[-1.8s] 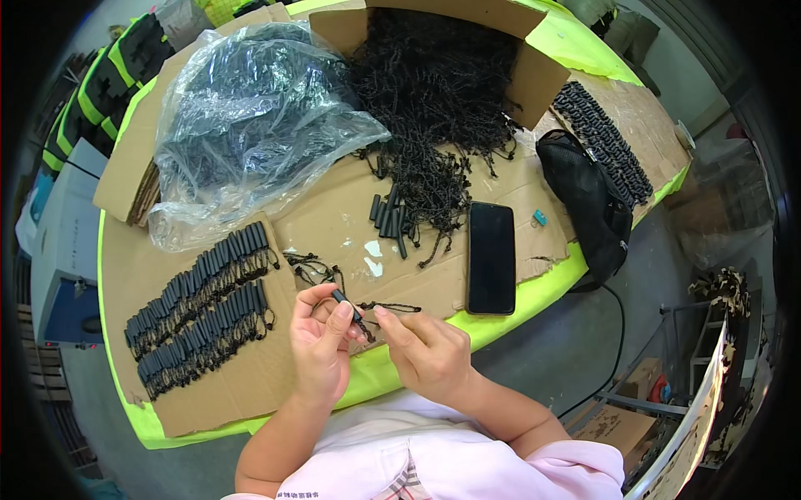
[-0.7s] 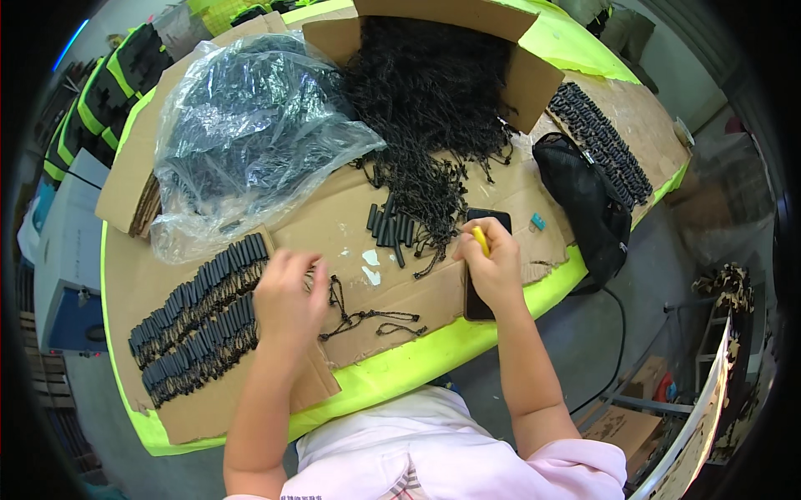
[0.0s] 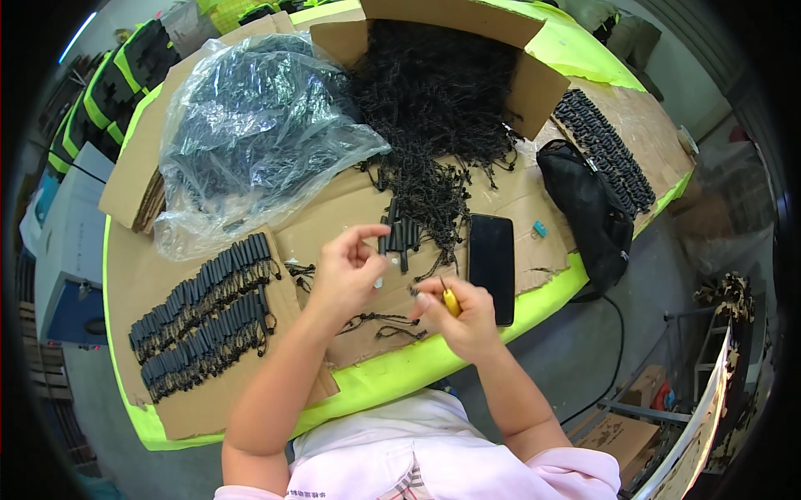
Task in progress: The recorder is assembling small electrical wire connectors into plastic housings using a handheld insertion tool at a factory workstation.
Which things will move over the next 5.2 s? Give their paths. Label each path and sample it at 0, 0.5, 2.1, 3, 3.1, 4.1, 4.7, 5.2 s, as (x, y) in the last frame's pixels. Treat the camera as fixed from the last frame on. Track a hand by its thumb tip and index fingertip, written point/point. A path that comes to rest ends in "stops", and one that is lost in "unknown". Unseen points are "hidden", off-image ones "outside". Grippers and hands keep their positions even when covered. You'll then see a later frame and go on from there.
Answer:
yellow-handled insertion tool: (451, 300) (418, 342) hidden (357, 333) (356, 333) (390, 302) (303, 328) (310, 338)
black tube housing with cord attached: (263, 301) (263, 301) (263, 301) (263, 301) (263, 301) (235, 318) (230, 331) (247, 301)
black tube housing: (371, 239) (361, 316) (338, 314) (303, 298) (303, 298) (276, 299) (281, 294) (271, 299)
black looped cord with connector: (414, 291) (383, 334) (365, 331) (330, 319) (330, 319) (300, 314) (298, 314) (276, 332)
left hand: (382, 260)/(381, 236) (365, 325)/(357, 292) (337, 315)/(328, 298) (320, 301)/(304, 289) (316, 300)/(301, 290) (250, 320)/(240, 302) (240, 331)/(235, 314) (258, 303)/(255, 290)
right hand: (420, 298)/(419, 287) (389, 342)/(384, 334) (388, 343)/(374, 322) (380, 347)/(368, 323) (379, 348)/(367, 324) (381, 317)/(384, 297) (301, 325)/(312, 320) (299, 339)/(305, 325)

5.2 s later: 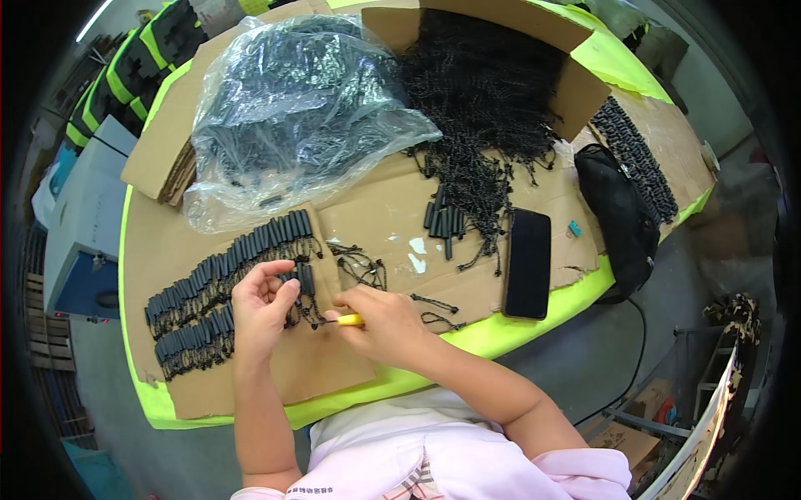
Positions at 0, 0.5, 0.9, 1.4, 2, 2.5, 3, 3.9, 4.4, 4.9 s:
yellow-handled insertion tool: (349, 320) (480, 247) (462, 279) (483, 232) (523, 219) (448, 341) (446, 345) (431, 339) (414, 333) (396, 327)
black tube housing: hidden hidden hidden hidden hidden (384, 309) (382, 320) (369, 314) (360, 305) (367, 308)
bunch of black tube housings: (444, 221) (444, 221) (443, 239) (438, 261) stops
black looped cord with connector: hidden hidden hidden hidden (489, 213) (401, 331) (403, 344) (389, 330) (381, 329) (390, 324)
left hand: (296, 281)/(293, 267) (331, 264)/(318, 249) (433, 236)/(441, 205) (418, 258)/(423, 235) (417, 254)/(419, 231) (383, 315)/(381, 288) (387, 328)/(376, 300) (376, 322)/(360, 294) (355, 308)/(350, 290) (380, 316)/(356, 302)
right hand: (337, 320)/(345, 307) (485, 249)/(480, 222) (465, 283)/(465, 263) (471, 230)/(477, 223) (498, 199)/(494, 199) (408, 340)/(402, 313) (404, 344)/(402, 317) (390, 335)/(389, 313) (412, 337)/(394, 311) (402, 336)/(393, 308)

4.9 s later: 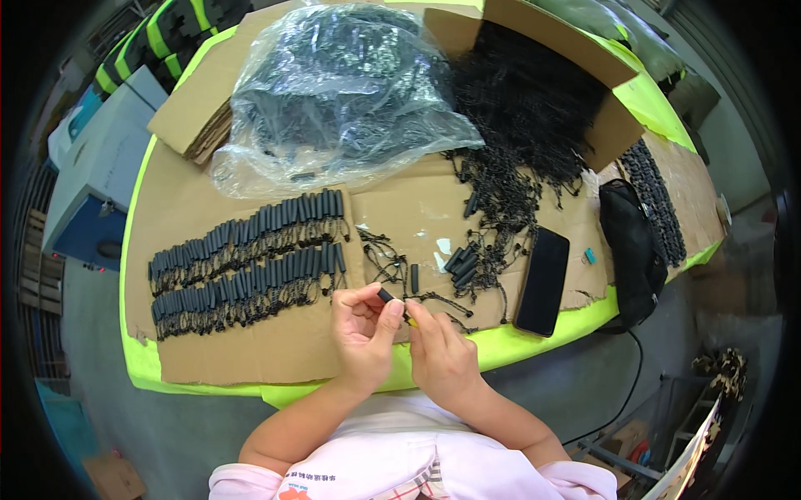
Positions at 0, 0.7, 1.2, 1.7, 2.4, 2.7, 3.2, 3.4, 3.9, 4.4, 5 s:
yellow-handled insertion tool: (412, 321) (411, 327) (416, 327) (414, 327) (420, 329) (424, 344) (435, 357) (433, 359) (399, 398) (368, 361) (407, 393)
black tube housing: (387, 297) (372, 289) (383, 300) (383, 297) (383, 309) (382, 320) (376, 335) (368, 347) (338, 352) (309, 356) (368, 372)
black looped cord with connector: (407, 317) (397, 314) (401, 325) (400, 322) (401, 321) (402, 338) (399, 347) (410, 354) hidden hidden (374, 380)
left hand: (399, 308)/(377, 290) (378, 295)/(360, 276) (395, 307)/(374, 289) (391, 303)/(372, 287) (392, 313)/(374, 298) (371, 302)/(367, 287) (368, 310)/(382, 308) (397, 353)/(397, 345) (360, 399)/(355, 387) (339, 352)/(338, 347) (358, 351)/(374, 330)
right hand: (415, 331)/(412, 301) (416, 335)/(413, 311) (410, 331)/(415, 311) (407, 332)/(416, 309) (396, 334)/(398, 315) (397, 346)/(397, 341) (410, 363)/(409, 354) (410, 365)/(409, 350) (388, 400)/(378, 387) (342, 360)/(341, 335) (373, 386)/(375, 379)

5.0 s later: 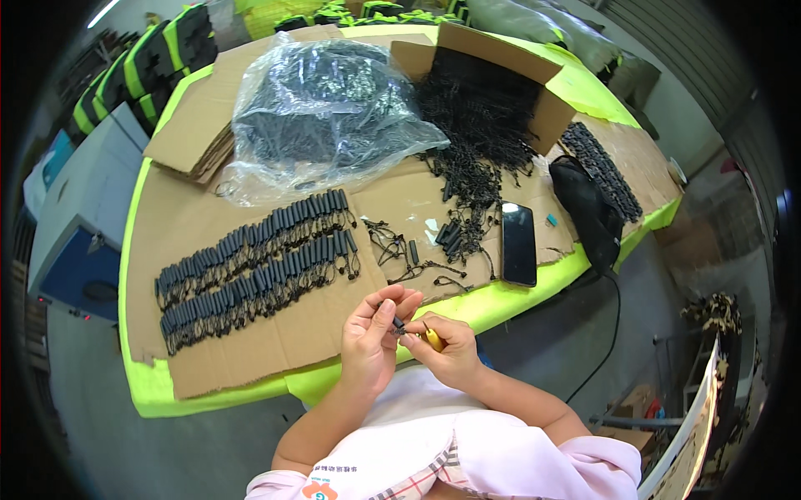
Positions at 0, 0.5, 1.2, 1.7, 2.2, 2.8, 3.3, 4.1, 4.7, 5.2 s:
yellow-handled insertion tool: (433, 337) (429, 329) (447, 313) hidden hidden (436, 308) (428, 309) (444, 314) (498, 251) (503, 273)
black tube housing: (397, 324) (388, 315) (402, 294) (401, 291) (406, 285) (404, 284) (410, 293) (381, 258) hidden hidden
black looped cord with connector: (403, 331) (405, 315) (420, 301) (419, 309) (424, 298) (422, 300) hidden hidden hidden hidden
black looped cord with connector: hidden hidden hidden hidden hidden hidden hidden hidden (480, 242) (480, 271)
left hand: (386, 303)/(396, 287) (371, 311)/(370, 296) (409, 295)/(400, 274) (394, 282)/(388, 276) (411, 285)/(393, 278) (412, 286)/(395, 278) (420, 296)/(405, 289) (394, 260)/(382, 254) (409, 238)/(406, 229) (449, 254)/(447, 239)
right hand: (402, 338)/(403, 331) (408, 323)/(411, 311) (427, 310)/(426, 298) (435, 314)/(429, 286) (435, 310)/(428, 282) (430, 315)/(431, 284) (427, 317)/(429, 285) (432, 315)/(433, 294) (486, 249)/(488, 237) (481, 267)/(481, 247)

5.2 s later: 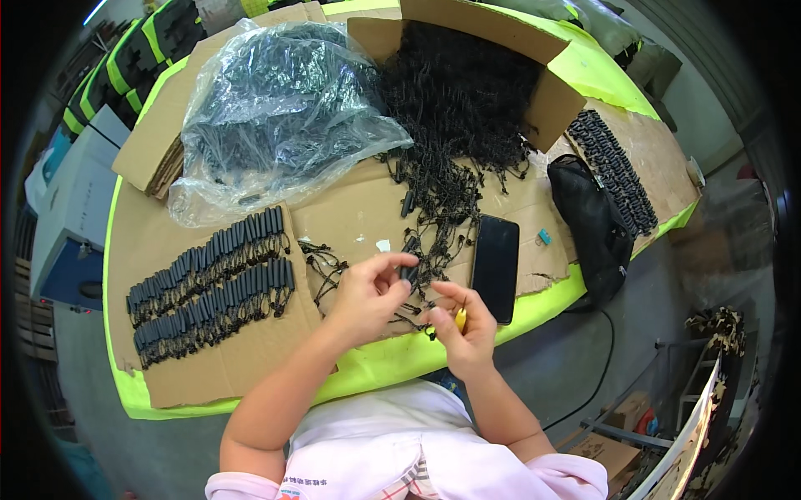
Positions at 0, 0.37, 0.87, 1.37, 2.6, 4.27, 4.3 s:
yellow-handled insertion tool: (459, 320) (430, 359) (426, 357) (420, 348) (410, 338) (444, 253) (449, 254)
black tube housing: (404, 272) (381, 319) (369, 315) (378, 316) (362, 319) (289, 269) (289, 269)
black looped cord with connector: (429, 315) (410, 339) (399, 336) (395, 339) hidden (289, 296) (289, 296)
left hand: (400, 286)/(401, 265) (381, 320)/(378, 299) (377, 318)/(371, 295) (379, 318)/(379, 291) (371, 327)/(365, 294) (401, 270)/(396, 259) (402, 269)/(397, 258)
right hand: (431, 311)/(435, 284) (403, 338)/(420, 318) (396, 339)/(407, 322) (397, 339)/(399, 314) (380, 344)/(384, 335) (434, 250)/(441, 247) (439, 250)/(444, 246)

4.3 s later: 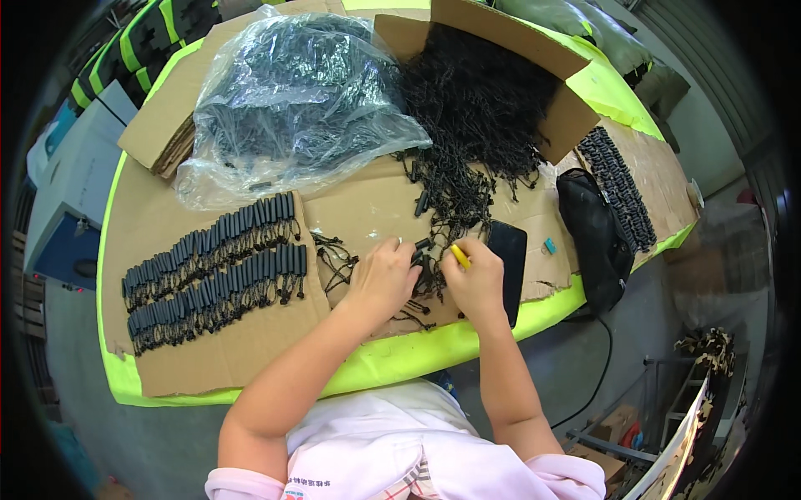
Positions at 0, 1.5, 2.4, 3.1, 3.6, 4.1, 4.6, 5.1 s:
yellow-handled insertion tool: (459, 255) (409, 361) hidden (388, 343) (424, 324) (450, 294) (421, 301) (444, 351)
black tube housing: hidden (361, 323) (312, 318) (302, 319) (138, 365) stops
black tube housing: (368, 275) (368, 275) (368, 275) (368, 275) (368, 275) (368, 275) (368, 266) (400, 317)
black looped cord with connector: hidden (385, 338) (340, 331) (325, 339) (208, 373) (148, 386) stops
left hand: (412, 267)/(407, 255) (375, 321)/(371, 295) (348, 316)/(332, 298) (340, 315)/(324, 301) (146, 365)/(139, 361) (228, 309)/(221, 303) (374, 270)/(370, 262) (387, 298)/(395, 282)
right hand: (450, 251)/(455, 246) (397, 345)/(397, 335) (387, 346)/(376, 317) (380, 347)/(382, 310) (412, 319)/(416, 284) (437, 292)/(440, 280) (410, 294)/(414, 285) (407, 334)/(426, 316)

